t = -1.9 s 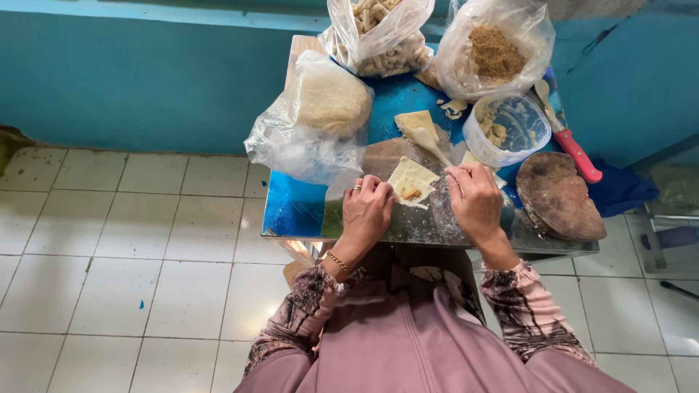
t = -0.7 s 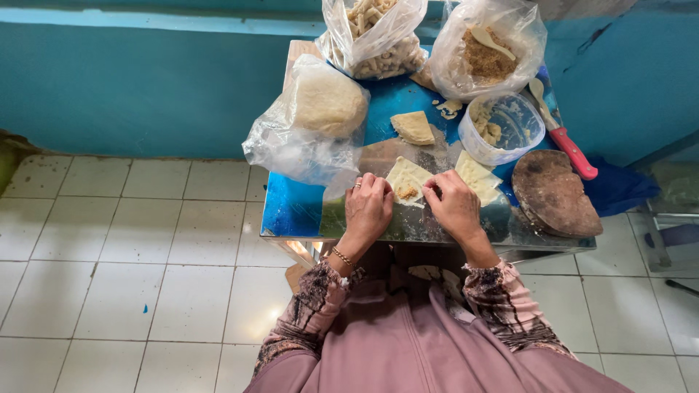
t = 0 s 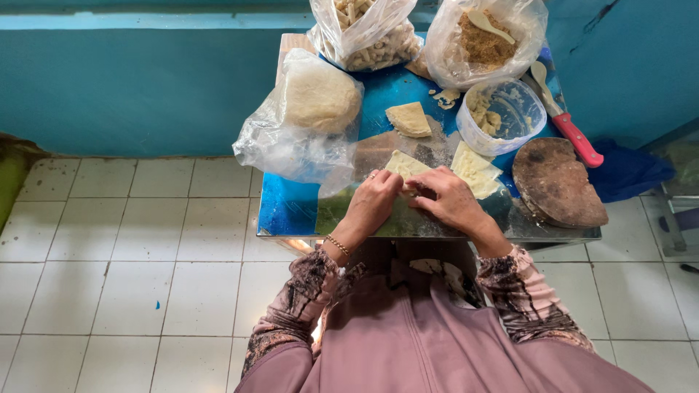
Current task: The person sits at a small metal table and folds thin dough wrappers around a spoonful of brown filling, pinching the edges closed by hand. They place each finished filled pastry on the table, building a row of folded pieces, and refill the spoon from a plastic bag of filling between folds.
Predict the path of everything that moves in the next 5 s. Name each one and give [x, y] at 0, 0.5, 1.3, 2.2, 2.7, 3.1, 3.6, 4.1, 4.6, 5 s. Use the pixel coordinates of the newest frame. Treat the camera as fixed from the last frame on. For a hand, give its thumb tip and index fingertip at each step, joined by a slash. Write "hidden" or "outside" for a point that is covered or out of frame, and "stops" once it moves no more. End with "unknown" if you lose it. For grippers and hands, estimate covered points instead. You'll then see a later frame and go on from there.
thin dough wrapper: [407, 178] [403, 172] [402, 169] [404, 171] [400, 170] [402, 173] [405, 200] [406, 203] [402, 207] [408, 215]
left hand: [393, 190]/[396, 187] [400, 185]/[397, 182] [397, 175]/[397, 173] [403, 169]/[394, 164] [400, 173]/[396, 172] [399, 178]/[396, 175] [397, 206]/[397, 204] [402, 210]/[402, 208] [394, 195]/[400, 188] [394, 194]/[400, 188]
right hand: [412, 203]/[410, 182] [409, 179]/[409, 174] [407, 178]/[408, 168] [410, 176]/[409, 170] [405, 169]/[408, 164] [406, 177]/[409, 173] [408, 205]/[414, 202] [412, 210]/[415, 204] [407, 211]/[410, 201] [413, 219]/[416, 212]

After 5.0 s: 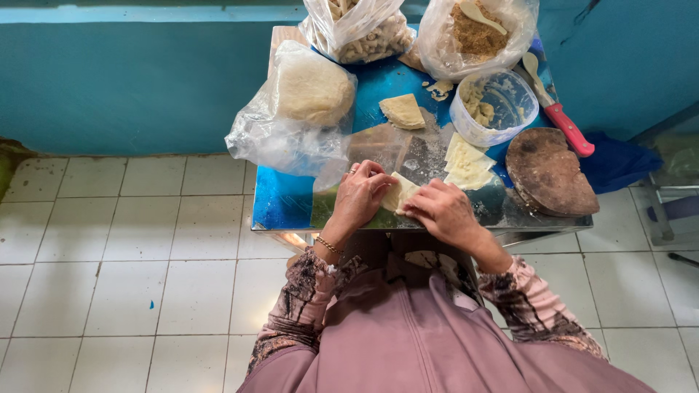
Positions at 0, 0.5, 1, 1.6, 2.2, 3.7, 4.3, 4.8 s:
thin dough wrapper: [402, 209] [401, 209] [402, 210] [419, 215] [417, 215] [418, 211] [424, 211] [426, 208]
thin dough wrapper: [399, 190] [400, 189] [402, 190] [401, 188] [398, 177] stops
left hand: [388, 189]/[394, 182] [387, 187]/[393, 182] [388, 188]/[393, 182] [389, 183]/[393, 176] [384, 176]/[389, 168] [412, 219]/[413, 215] stops
right hand: [406, 213]/[409, 206] [408, 214]/[405, 208] [414, 216]/[404, 210] [429, 229]/[421, 221] [425, 224]/[423, 220] [426, 216]/[424, 210] [457, 170]/[461, 156] [489, 133]/[497, 128]

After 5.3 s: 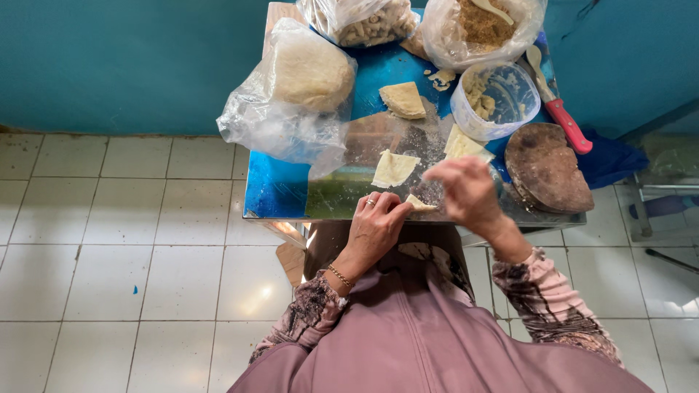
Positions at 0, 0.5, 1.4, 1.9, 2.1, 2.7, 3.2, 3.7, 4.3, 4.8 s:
thin dough wrapper: [418, 204] [418, 205] [416, 206] [414, 205] [412, 204] [412, 204] [411, 205] [410, 203] [408, 181] [409, 185]
left hand: [403, 213]/[408, 207] [404, 213]/[409, 207] [404, 223]/[418, 213] [408, 214]/[408, 214] [407, 212]/[406, 212] [402, 213]/[402, 211] [403, 198]/[400, 195] [404, 201]/[404, 198] [402, 184]/[403, 176] [378, 191]/[378, 184]
right hand: [446, 179]/[433, 174] [444, 203]/[440, 189] [430, 209]/[432, 205] [418, 213]/[422, 208] [419, 208]/[421, 203] [422, 215]/[415, 208] [417, 215]/[418, 206] [416, 214]/[416, 201] [416, 187]/[416, 179] [411, 193]/[411, 175]

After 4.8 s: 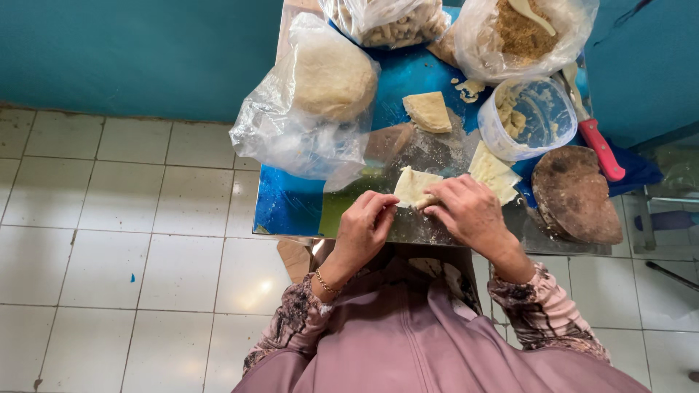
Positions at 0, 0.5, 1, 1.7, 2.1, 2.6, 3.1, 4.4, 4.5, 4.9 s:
thin dough wrapper: [415, 187] [419, 185] [433, 189] [431, 205] [428, 207] [434, 209] [438, 209] [439, 212] [437, 212] [441, 222]
left hand: [394, 208]/[395, 201] [402, 185]/[399, 178] [421, 197]/[430, 167] [403, 209]/[417, 204] [409, 213]/[414, 206] [410, 208]/[415, 204] [413, 216]/[421, 211] [416, 225]/[424, 212] [416, 223]/[425, 211] [417, 227]/[425, 220]
right hand: [428, 210]/[430, 192] [455, 17]/[455, 17] [441, 177]/[419, 176] [460, 178]/[463, 176] [441, 212]/[447, 206] [540, 109]/[527, 98] [524, 110]/[521, 104] [465, 184]/[452, 172] [454, 203]/[454, 190] [461, 207]/[465, 200]

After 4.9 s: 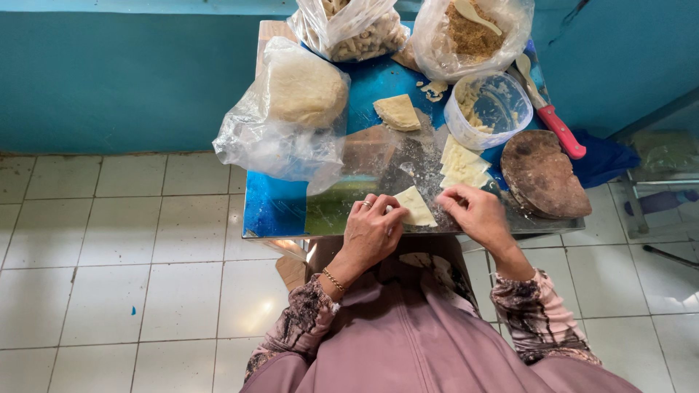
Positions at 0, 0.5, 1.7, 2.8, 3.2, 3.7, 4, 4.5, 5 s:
cream plastic spoon: [475, 15] [475, 15] [473, 15] [493, 30] [436, 157] [404, 204] [401, 204] [423, 182] hidden
thin dough wrapper: [414, 207] [409, 208] [400, 202] [400, 202] [393, 205] [393, 208] [392, 207] stops
left hand: [399, 222]/[405, 214] [395, 230]/[404, 214] [399, 208]/[393, 203] [382, 209]/[374, 196] [375, 210]/[372, 198] [378, 217]/[377, 201] stops
right hand: [439, 201]/[442, 194] [447, 219]/[420, 204] [493, 29]/[492, 32] [512, 26]/[509, 26] [455, 156]/[450, 153] [423, 210]/[417, 197] [431, 217]/[417, 200] [452, 186]/[442, 178] [462, 47]/[482, 20]

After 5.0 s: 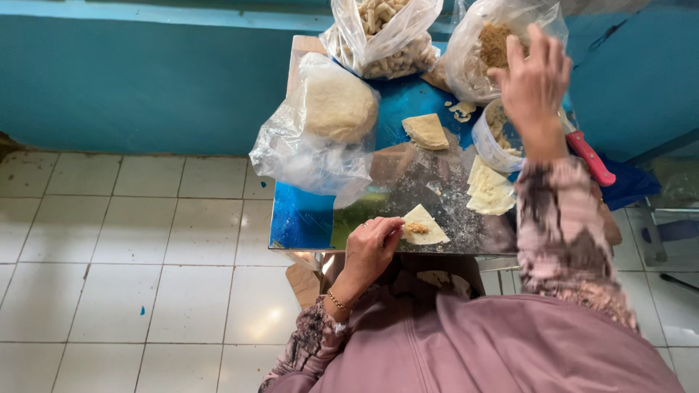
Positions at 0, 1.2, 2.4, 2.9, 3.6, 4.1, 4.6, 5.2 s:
thin dough wrapper: [422, 227] [426, 226] [433, 224] [435, 225] [435, 219] [425, 208] hidden hidden
left hand: [400, 231]/[400, 222] [405, 236]/[405, 232] [420, 231]/[419, 230] [415, 222]/[415, 220] [418, 219]/[416, 216] [411, 207]/[410, 199] [409, 209]/[409, 203] [419, 187]/[421, 182]
right hand: [492, 71]/[514, 47] [418, 248]/[422, 229] [429, 227]/[433, 226] [427, 235]/[426, 226] [428, 218]/[429, 211] [424, 211]/[423, 196] [435, 18]/[429, 23] [422, 122]/[424, 117]

